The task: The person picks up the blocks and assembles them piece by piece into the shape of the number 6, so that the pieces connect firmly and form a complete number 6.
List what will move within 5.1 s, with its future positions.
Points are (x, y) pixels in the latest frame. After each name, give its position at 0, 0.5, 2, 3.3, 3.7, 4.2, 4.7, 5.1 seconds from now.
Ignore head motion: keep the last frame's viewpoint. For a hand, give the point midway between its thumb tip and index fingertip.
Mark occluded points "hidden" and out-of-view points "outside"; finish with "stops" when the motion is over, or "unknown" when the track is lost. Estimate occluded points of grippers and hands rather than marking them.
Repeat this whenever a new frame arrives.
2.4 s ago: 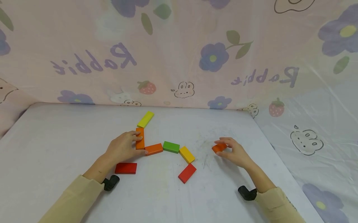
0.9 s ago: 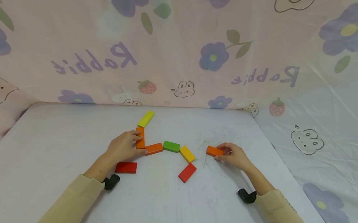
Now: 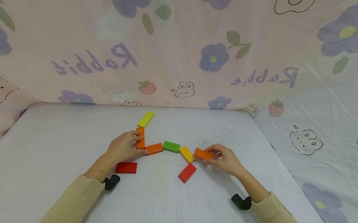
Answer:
orange block: (204, 155) (195, 157) (173, 173) (168, 178) stops
right hand: (207, 158) (198, 161) (176, 177) (171, 183) (161, 177) (148, 172) (135, 170) (131, 171)

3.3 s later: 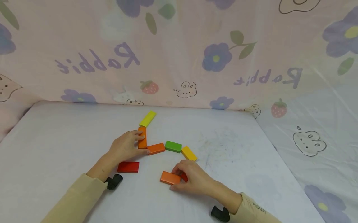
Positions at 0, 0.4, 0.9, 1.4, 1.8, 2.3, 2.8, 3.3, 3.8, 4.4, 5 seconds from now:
dark red block: (128, 167) (128, 167) (128, 167) (128, 167) (128, 167) (133, 170) (138, 169) (142, 166) (144, 163) (145, 162) (145, 160)
right hand: (173, 183) (163, 177) (150, 172) (137, 170) (134, 170) (139, 178) (144, 178) (148, 176) (149, 174) (149, 172) (153, 174)

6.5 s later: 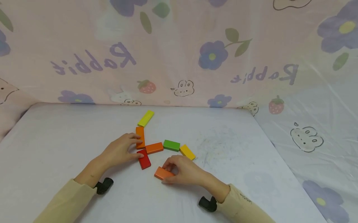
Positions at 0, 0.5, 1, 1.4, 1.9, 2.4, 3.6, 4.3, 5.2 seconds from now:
orange block: (164, 175) (160, 172) (155, 173) stops
red block: (188, 168) (188, 168) (188, 168) (188, 168) (188, 168) hidden (187, 171) (187, 171) (177, 173)
right hand: (165, 177) (161, 175) (156, 176) (154, 177) (155, 177) (165, 178) (186, 174) (189, 174) (177, 175)

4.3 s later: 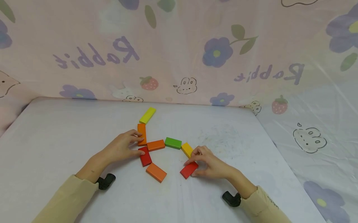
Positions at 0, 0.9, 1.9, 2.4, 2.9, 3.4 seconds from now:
red block: (189, 169) (178, 170) stops
right hand: (190, 173) (178, 173) (184, 164) (190, 155) (190, 154) unknown

